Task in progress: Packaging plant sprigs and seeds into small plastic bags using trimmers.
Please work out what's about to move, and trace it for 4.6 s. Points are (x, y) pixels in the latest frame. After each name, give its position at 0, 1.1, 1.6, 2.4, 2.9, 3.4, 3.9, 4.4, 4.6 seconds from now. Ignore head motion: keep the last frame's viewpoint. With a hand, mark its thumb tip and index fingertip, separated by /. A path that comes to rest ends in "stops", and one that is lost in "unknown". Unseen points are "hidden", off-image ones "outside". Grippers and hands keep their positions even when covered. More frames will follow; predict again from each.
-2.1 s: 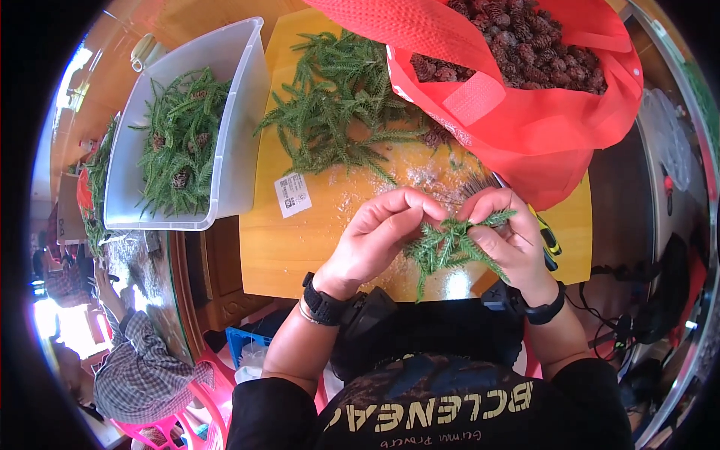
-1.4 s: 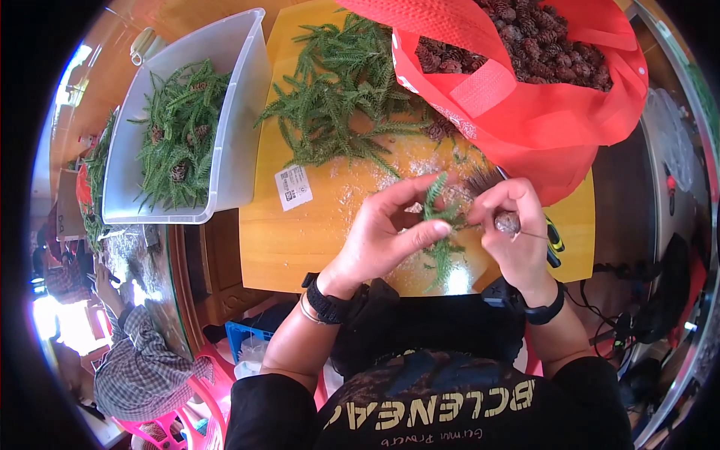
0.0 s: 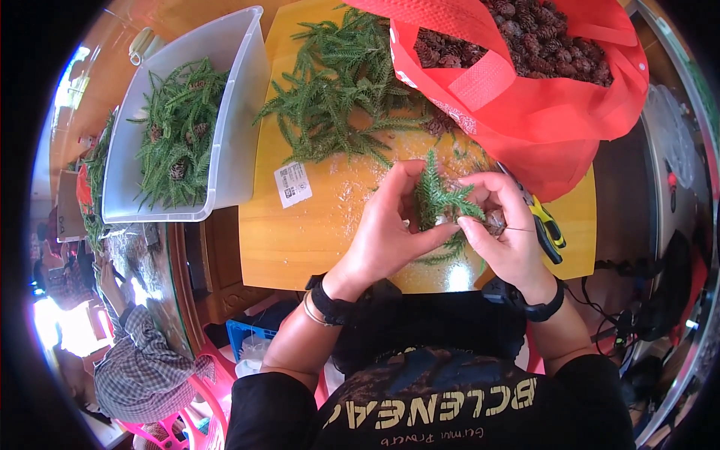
green pine sprig: (441, 207) (435, 221) (443, 221) (438, 222) (440, 225) (444, 230) (440, 227) (444, 208) (438, 209)
small wired pine cone: (495, 223) (485, 230) (490, 226) hidden hidden hidden hidden (510, 219) (491, 234)
left hand: (444, 219)/(436, 174) (451, 221)/(430, 178) (448, 213)/(442, 187) (423, 193)/(419, 184) (432, 199)/(427, 189) (440, 212)/(431, 199) (434, 209)/(421, 196) (423, 201)/(411, 186) (423, 203)/(412, 190)
right hand: (465, 224)/(464, 184) (457, 234)/(461, 201) (462, 226)/(464, 193) (439, 263)/(443, 184) (450, 257)/(452, 199) (453, 257)/(457, 207) (449, 258)/(450, 194) (506, 252)/(486, 181) (493, 248)/(470, 201)

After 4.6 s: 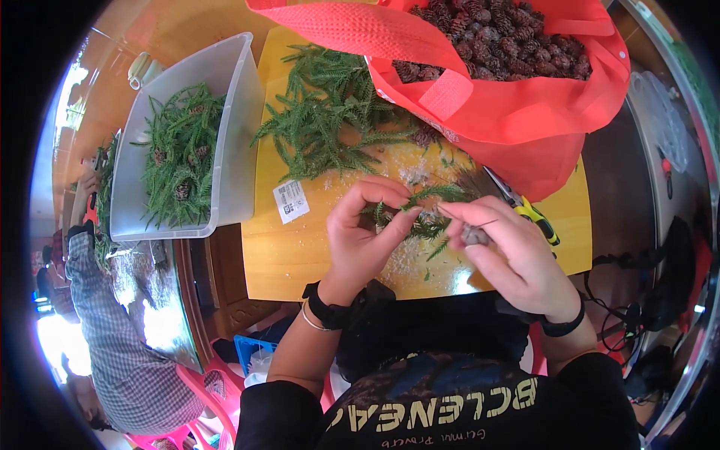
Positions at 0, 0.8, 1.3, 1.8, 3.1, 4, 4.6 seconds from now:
green pine sprig: (425, 216) (430, 221) (427, 224) (429, 224) (443, 228) (455, 271) (457, 274)
small wired pine cone: (475, 235) (453, 224) (453, 224) (453, 221) (452, 233) hidden hidden
left hand: (411, 211)/(399, 200) (428, 229)/(421, 219) (428, 228)/(427, 216) (432, 225)/(429, 214) (445, 245)/(428, 231) (462, 285)/(456, 269) (468, 290)/(457, 280)
right hand: (478, 249)/(452, 206) (455, 237)/(460, 177) (453, 237)/(451, 202) (452, 237)/(453, 199) (468, 245)/(467, 195) (466, 278)/(479, 257) (476, 284)/(491, 280)

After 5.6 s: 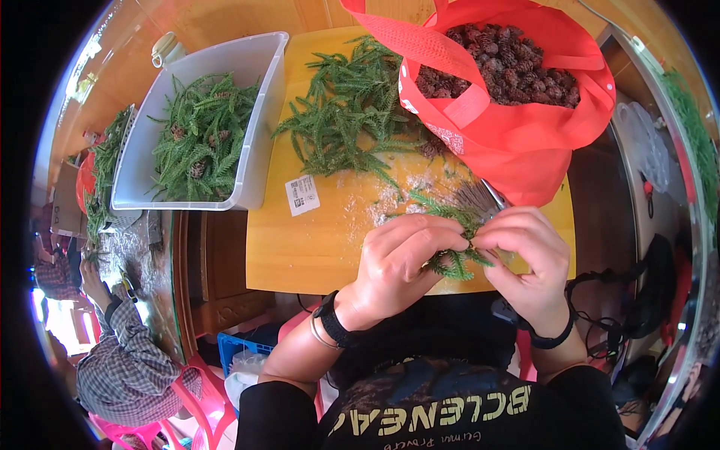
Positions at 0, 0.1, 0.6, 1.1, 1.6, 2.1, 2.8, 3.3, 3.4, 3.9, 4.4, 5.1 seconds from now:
green pine sprig: (456, 242) (457, 242) (450, 241) (452, 263) (450, 261) (449, 268) (444, 284) (439, 285) (439, 286) (446, 275) (427, 232) (437, 238)
small wired pine cone: hidden hidden hidden (433, 264) (427, 261) (431, 270) (428, 280) (423, 287) (423, 286) (429, 271) (425, 261) (420, 247)
yellow and black pliers: (496, 197) (496, 197) (512, 219) (519, 222) (615, 212) (637, 227) (512, 247) (508, 249) (509, 249) (517, 241) (520, 231) (534, 233)
left hand: (456, 255)/(457, 242) (456, 253)/(457, 241) (456, 262)/(446, 238) (421, 263)/(422, 231) (409, 258)/(417, 227) (417, 264)/(420, 234) (417, 278)/(423, 243) (419, 282)/(415, 249) (418, 282)/(415, 249) (424, 269)/(421, 237) (440, 234)/(428, 218) (424, 243)/(405, 205)
right hand: (485, 253)/(484, 240) (485, 254)/(484, 237) (525, 247)/(534, 224) (536, 245)/(535, 230) (632, 265)/(601, 217) (642, 269)/(623, 266) (532, 279)/(534, 260) (529, 276)/(529, 259) (529, 274)/(532, 258) (531, 259)/(550, 254) (534, 256)/(552, 249) (547, 270)/(563, 254)

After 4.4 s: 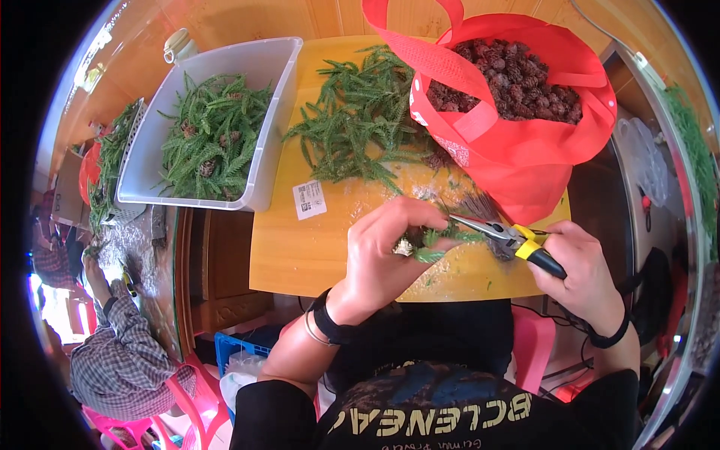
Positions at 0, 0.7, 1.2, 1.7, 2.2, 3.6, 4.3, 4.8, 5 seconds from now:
green pine sprig: (433, 240) (443, 246) (447, 272) (445, 283) (445, 282) (451, 271) (453, 259) (459, 291) (460, 296)
small wired pine cone: (431, 268) (427, 254) (427, 269) (429, 278) (429, 279) (434, 263) (442, 279) (447, 290) (450, 295)
yellow and black pliers: (521, 242) (535, 244) (506, 246) (502, 248) (497, 251) (500, 227) (494, 226) stops
left hand: (445, 243)/(435, 226) (431, 250)/(414, 213) (418, 255)/(420, 226) (413, 266)/(432, 230) (415, 267)/(429, 229) (421, 254)/(429, 227) (460, 272)/(452, 242) (446, 284)/(450, 250) (448, 287)/(456, 259)
right hand: (533, 267)/(551, 260) (546, 279)/(561, 264) (528, 283)/(518, 264) (512, 278)/(523, 263) (507, 280)/(516, 265) (520, 248)/(523, 228) (477, 244)/(483, 231) (485, 268)/(475, 250) (482, 271)/(480, 257)

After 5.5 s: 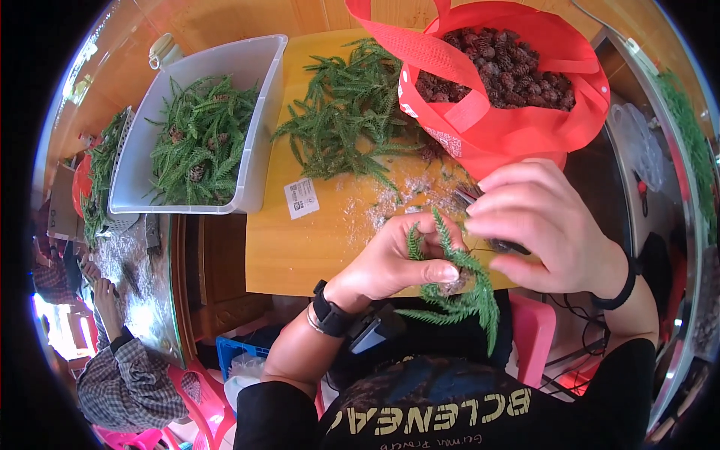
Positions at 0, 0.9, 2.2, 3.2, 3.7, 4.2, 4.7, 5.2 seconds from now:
green pine sprig: (464, 281) (468, 296) (474, 297) (473, 307) (471, 272) (475, 283) (461, 276) (464, 256)
small wired pine cone: (454, 282) (455, 292) (461, 293) (461, 304) hidden hidden hidden hidden
left hand: (458, 277)/(457, 244) (458, 288)/(459, 255) (462, 290)/(461, 255) (466, 298)/(465, 265) (467, 279)/(462, 249) (466, 286)/(469, 251) (471, 282)/(476, 261) (463, 265)/(454, 231)
right hand: (491, 253)/(489, 228) (506, 250)/(504, 243) (510, 253)/(508, 245) (511, 269)/(514, 261) (506, 249)/(506, 228) (515, 253)/(511, 245) (514, 251)/(516, 247) (515, 247)/(518, 222)

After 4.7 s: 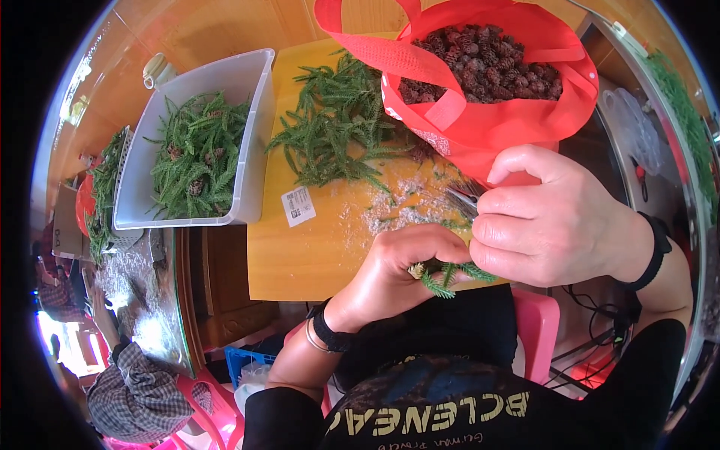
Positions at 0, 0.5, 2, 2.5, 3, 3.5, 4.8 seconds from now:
green pine sprig: (450, 273) (452, 254) (404, 281) (399, 280) (425, 254) (415, 220) (425, 220)
small wired pine cone: hidden hidden hidden hidden (407, 246) hidden (416, 225)
yellow and black pliers: (466, 202) (487, 213) (493, 220) (496, 219) (502, 213) (504, 209) (512, 213)
left hand: (462, 279)/(465, 258) (452, 262)/(441, 230) (395, 213)/(418, 231) (397, 212)/(419, 233) (414, 216)/(415, 208) (404, 207)/(404, 196) (417, 218)/(404, 193)
right hand: (501, 245)/(500, 241) (509, 242)/(511, 216) (513, 260)/(507, 238) (514, 256)/(517, 241) (519, 245)/(539, 232) (518, 249)/(530, 229) (532, 256)/(540, 233)

